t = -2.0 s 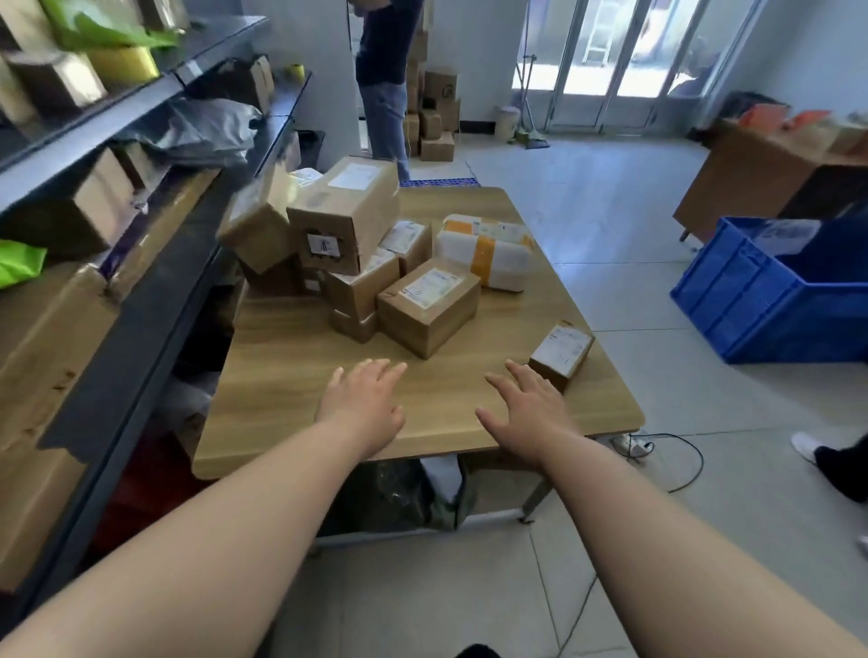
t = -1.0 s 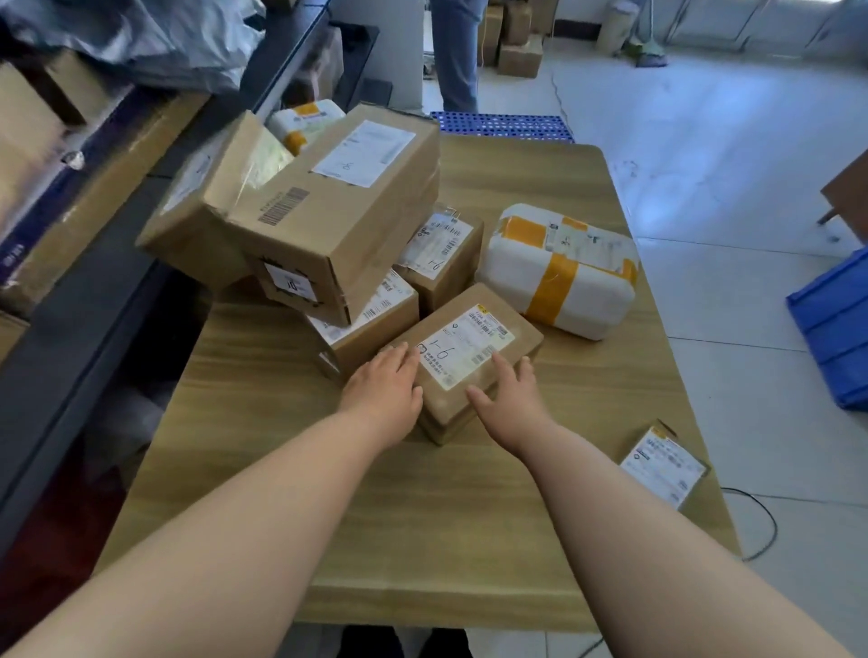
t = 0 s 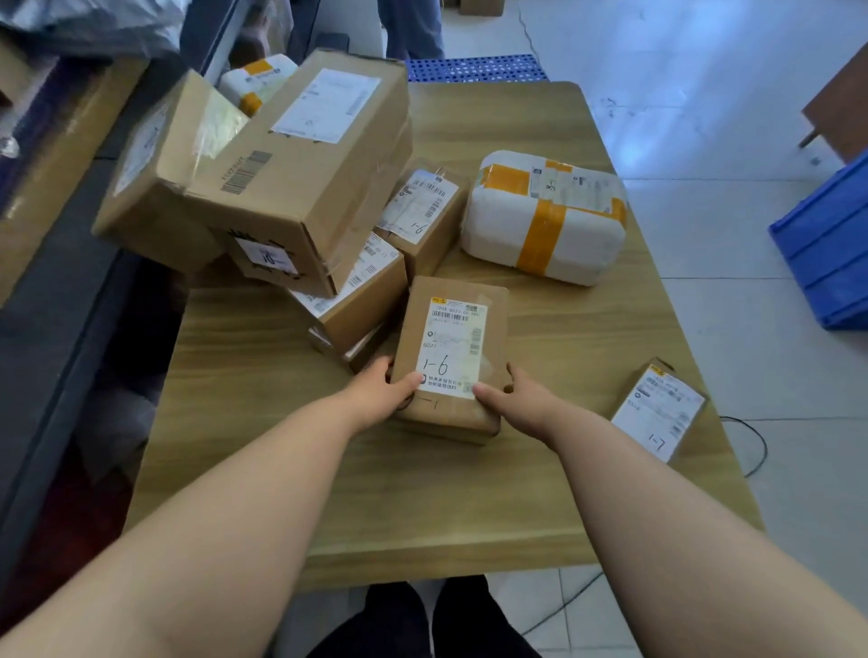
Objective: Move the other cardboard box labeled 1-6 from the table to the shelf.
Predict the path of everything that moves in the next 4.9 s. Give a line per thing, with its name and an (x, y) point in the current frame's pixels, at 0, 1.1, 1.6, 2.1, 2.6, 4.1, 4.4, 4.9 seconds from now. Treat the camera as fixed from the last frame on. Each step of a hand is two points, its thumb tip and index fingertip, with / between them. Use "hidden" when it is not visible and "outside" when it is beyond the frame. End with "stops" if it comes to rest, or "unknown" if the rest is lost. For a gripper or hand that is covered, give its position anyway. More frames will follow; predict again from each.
cardboard box labeled 1-6: (452, 357) (454, 268) (272, 405) outside hidden hidden hidden hidden
left hand: (422, 371)/(400, 357) (399, 286)/(369, 238) (114, 476)/(147, 410) outside unknown
right hand: (472, 385)/(510, 361) (519, 257)/(502, 240) (319, 428)/(335, 366) (65, 637)/(87, 548) unknown

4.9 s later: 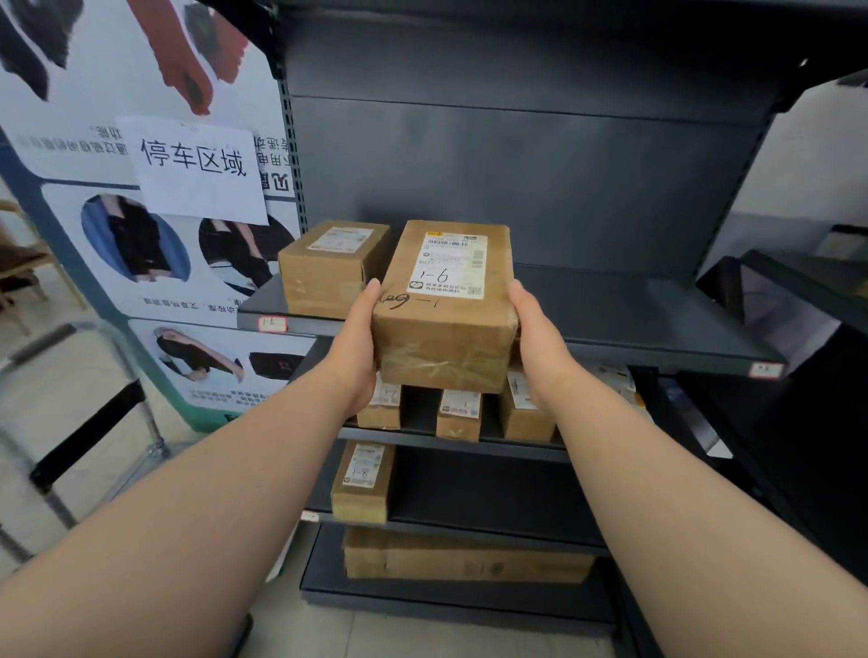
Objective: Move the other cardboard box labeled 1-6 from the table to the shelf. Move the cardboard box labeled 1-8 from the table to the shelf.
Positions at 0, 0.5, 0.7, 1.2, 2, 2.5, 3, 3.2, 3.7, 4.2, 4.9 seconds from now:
cardboard box labeled 1-6: (446, 301) (444, 262) (438, 267) (430, 265) (430, 265) hidden hidden hidden hidden hidden hidden
left hand: (379, 282)/(409, 295) (391, 240)/(405, 262) (384, 249)/(401, 269) (413, 214)/(415, 195) (627, 354)/(656, 324) unknown
right hand: (512, 283)/(488, 293) (491, 239)/(469, 255) (480, 247)/(461, 259) (483, 236)/(476, 238) (656, 376)/(695, 350) unknown

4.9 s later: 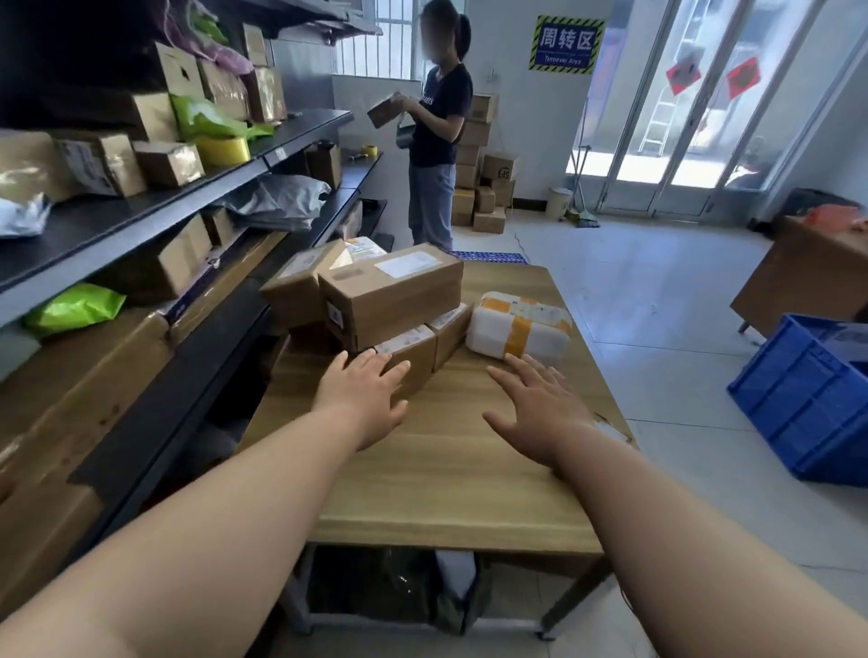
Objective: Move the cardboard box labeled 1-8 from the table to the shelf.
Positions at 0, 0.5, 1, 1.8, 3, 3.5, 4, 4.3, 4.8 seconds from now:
long cardboard box labeled 1-8: (393, 292) (393, 292) (398, 286) (401, 299) (422, 310) (225, 522) hidden hidden hidden
left hand: (411, 392)/(409, 349) (378, 315)/(381, 274) (367, 314)/(371, 267) (380, 291)/(374, 269) (440, 341)/(386, 305) (262, 608)/(142, 567) unknown
right hand: (482, 406)/(487, 357) (431, 344)/(443, 313) (392, 308)/(407, 283) (420, 298)/(440, 283) (458, 335)/(465, 313) (274, 586)/(276, 488) unknown

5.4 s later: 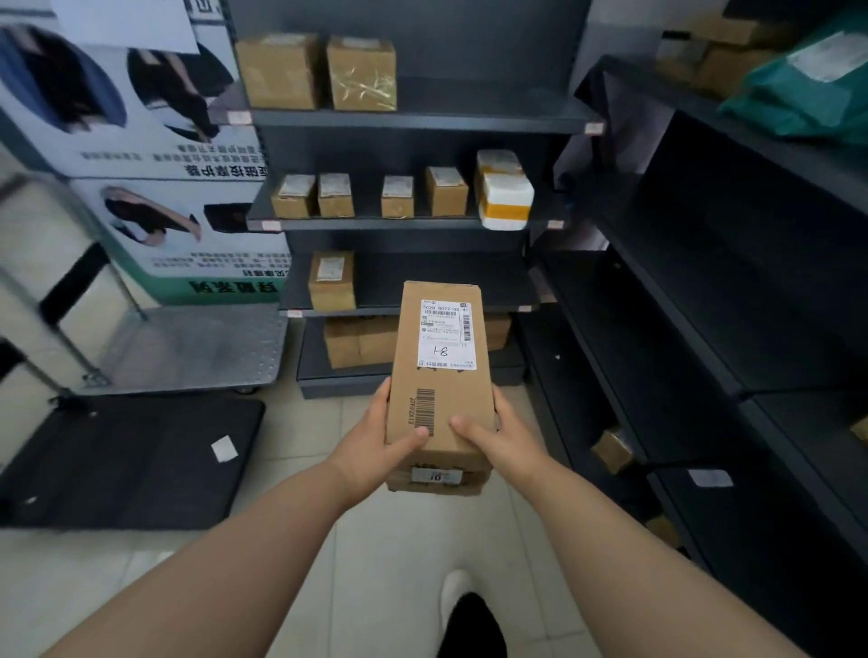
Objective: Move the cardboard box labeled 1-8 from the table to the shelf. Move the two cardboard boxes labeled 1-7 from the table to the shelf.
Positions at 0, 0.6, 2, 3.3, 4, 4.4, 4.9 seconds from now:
long cardboard box labeled 1-8: (441, 384) (395, 290) (380, 263) (364, 227) hidden hidden hidden
left hand: (432, 426)/(403, 370) (390, 327)/(369, 303) (382, 289)/(368, 267) (396, 258)/(401, 240) (735, 439)/(780, 427) outside unknown
right hand: (448, 414)/(463, 379) (405, 319)/(416, 304) (388, 279)/(392, 268) (406, 263)/(412, 246) (741, 448)/(783, 432) outside unknown

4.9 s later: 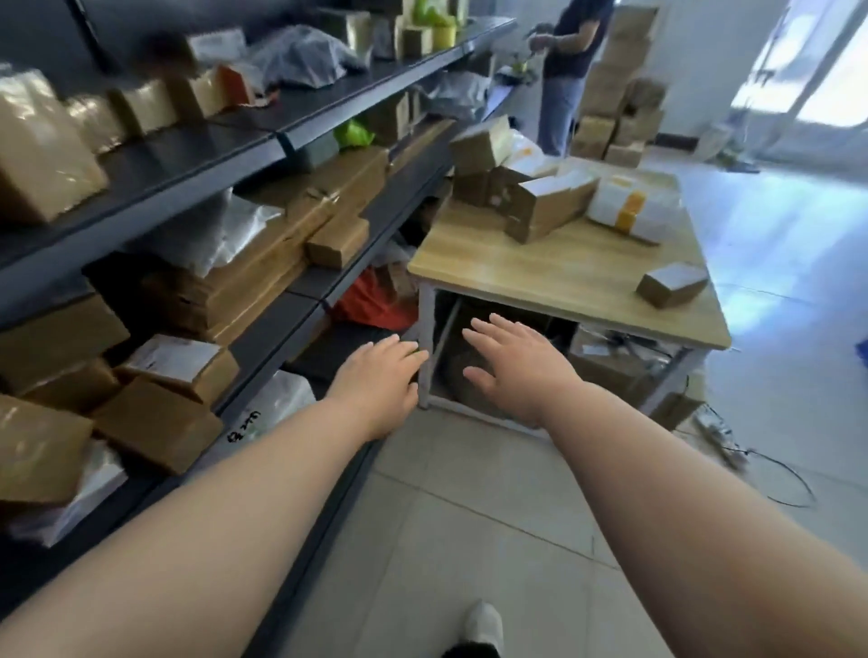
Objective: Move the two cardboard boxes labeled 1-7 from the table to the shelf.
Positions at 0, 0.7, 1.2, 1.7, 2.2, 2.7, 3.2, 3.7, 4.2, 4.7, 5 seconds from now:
small cardboard box labeled 1-7: (538, 204) (538, 204) (538, 204) (538, 204) (546, 201) (572, 220) (566, 246) (570, 243) (579, 239) (581, 212) (554, 187)
small flat cardboard box labeled 1-7: (532, 232) (532, 232) (532, 232) (532, 232) (532, 232) (532, 232) (532, 232) (539, 224) (548, 231) (541, 202) (511, 186)
left hand: (418, 376)/(427, 339) (546, 237)/(547, 212) (531, 207)/(533, 187) (543, 196)/(537, 173) (547, 202)/(537, 179) (568, 217)/(558, 190) (543, 245)/(553, 226) (546, 230)/(537, 207) (553, 236)/(543, 216) (551, 209)/(528, 185) (534, 195)/(502, 171)
right hand: (462, 361)/(460, 318) (595, 239)/(599, 219) (575, 196)/(586, 181) (564, 198)/(575, 184) (567, 199)/(575, 187) (578, 202)/(607, 209) (574, 226)/(594, 229) (547, 238)/(594, 229) (555, 226)/(594, 229) (570, 209)/(598, 199) (555, 191)/(579, 165)

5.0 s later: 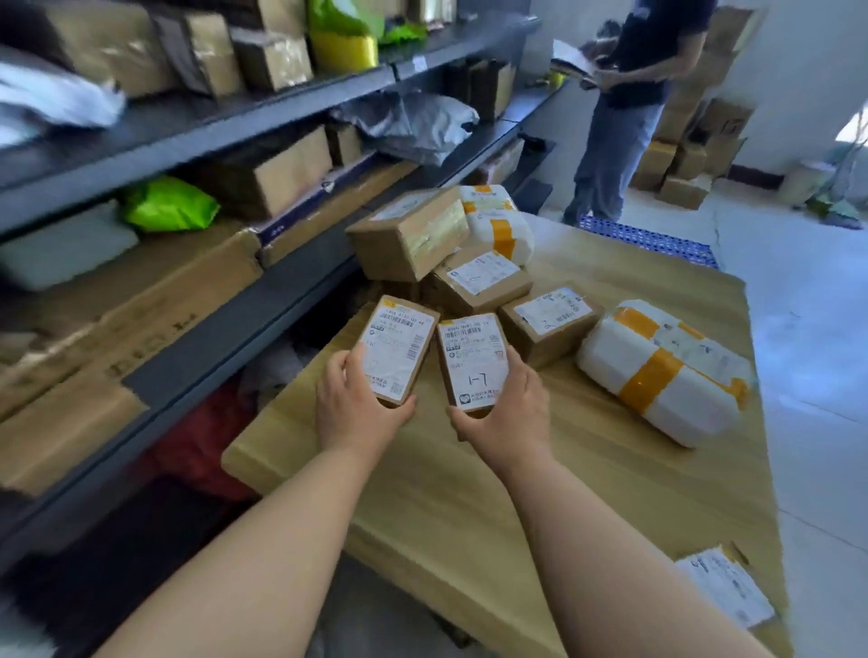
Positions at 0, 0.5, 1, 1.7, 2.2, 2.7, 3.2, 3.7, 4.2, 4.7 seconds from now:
small cardboard box labeled 1-7: (473, 362) (136, 449) hidden hidden hidden hidden hidden hidden hidden hidden
small flat cardboard box labeled 1-7: (395, 349) outside hidden hidden hidden hidden hidden hidden hidden hidden
left hand: (414, 395)/(358, 340) (48, 551)/outside unknown
right hand: (449, 405)/(514, 343) (100, 540)/(186, 406) unknown

